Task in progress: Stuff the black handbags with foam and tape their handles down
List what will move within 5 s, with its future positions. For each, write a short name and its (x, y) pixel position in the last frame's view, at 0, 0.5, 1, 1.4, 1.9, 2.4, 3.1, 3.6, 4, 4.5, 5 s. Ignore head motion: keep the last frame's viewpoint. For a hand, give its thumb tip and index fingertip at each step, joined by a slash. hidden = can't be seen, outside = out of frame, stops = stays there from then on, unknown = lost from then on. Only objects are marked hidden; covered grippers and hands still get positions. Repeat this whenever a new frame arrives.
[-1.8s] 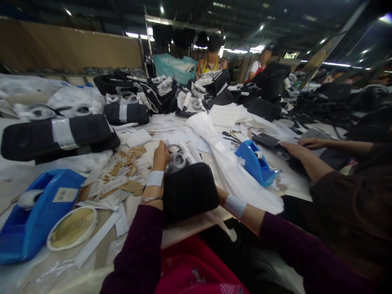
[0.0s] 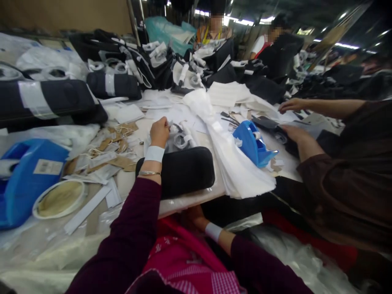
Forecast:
black handbag with wrapped handles: (181, 170) (179, 169) (180, 173) (176, 173) stops
translucent white wrapping strip: hidden (183, 214) (175, 167) (167, 120) (167, 128) (163, 130) (162, 130) (163, 123) (170, 141) (172, 160) (172, 158)
left hand: (168, 128)/(168, 127) (169, 128)/(168, 127) (169, 128)/(169, 128) (165, 125)/(165, 128) (158, 125)/(163, 126) (171, 142)/(176, 140) (171, 143)/(176, 141) (170, 143)/(175, 141) (167, 143)/(169, 145) (162, 143)/(167, 141) (154, 156)/(146, 154)

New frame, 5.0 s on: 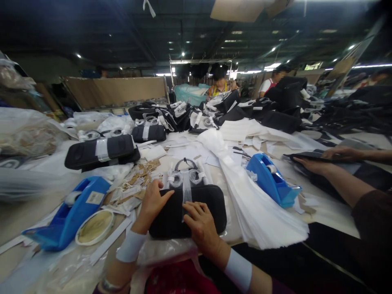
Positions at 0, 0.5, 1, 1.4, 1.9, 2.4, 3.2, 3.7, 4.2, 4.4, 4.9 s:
translucent white wrapping strip: (187, 192) (186, 190) (186, 191) (187, 196) (186, 196) (185, 196) (185, 201) (185, 202) (186, 205) (186, 205) (187, 219)
left hand: (171, 190)/(164, 188) (173, 195)/(166, 187) (171, 197)/(168, 188) (174, 198)/(187, 183) (177, 187)/(181, 177) (177, 185)/(185, 173) (179, 182)/(188, 181) (183, 183)/(189, 179) (184, 183)/(190, 179) (184, 182)/(190, 176) (187, 219)/(196, 207)
right hand: (186, 219)/(183, 221) (188, 218)/(184, 221) (188, 217)/(184, 220) (187, 217)/(185, 223) (191, 216)/(186, 225) (190, 217)/(186, 225) (184, 223)/(184, 231) (185, 223)/(184, 232) (188, 226)/(184, 233) (188, 229)/(183, 235) (191, 236)/(185, 241)

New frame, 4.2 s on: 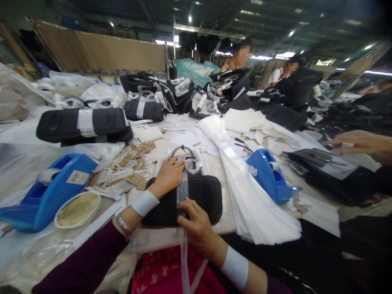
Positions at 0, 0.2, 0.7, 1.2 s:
translucent white wrapping strip: (183, 194) (183, 195) (182, 210) (185, 213)
left hand: (181, 171)/(187, 167) (181, 170)/(189, 164) (182, 210)/(193, 198) (183, 214)/(194, 202)
right hand: (184, 218)/(178, 224) (183, 221)/(176, 226) (186, 229)/(180, 233) unknown

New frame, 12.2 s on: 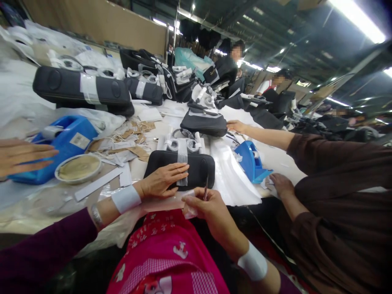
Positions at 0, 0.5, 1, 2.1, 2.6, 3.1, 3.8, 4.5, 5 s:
small metal thread snips: (206, 190) (200, 153) (205, 162) (190, 174) (187, 182) (190, 184) stops
right hand: (184, 196)/(187, 203) (184, 157)/(185, 162) (208, 166)/(205, 174) (183, 166)/(192, 188) (184, 178)/(193, 192) (186, 179)/(192, 193) (184, 181)/(190, 188) (185, 180)/(191, 186) (187, 185)/(192, 185)

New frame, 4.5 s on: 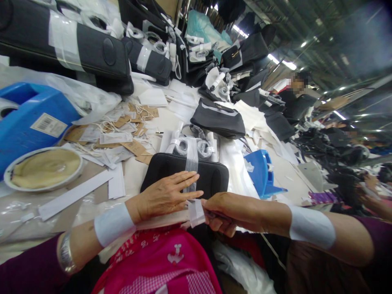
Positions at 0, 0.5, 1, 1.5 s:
small metal thread snips: (213, 215) (211, 215) (256, 161) hidden
left hand: (185, 205)/(202, 194) (186, 203)/(202, 194) (183, 196)/(203, 193) (187, 199)/(201, 191)
right hand: (200, 207)/(209, 222) (204, 217)/(212, 221) (257, 166)/(256, 169) (228, 243)/(221, 246)

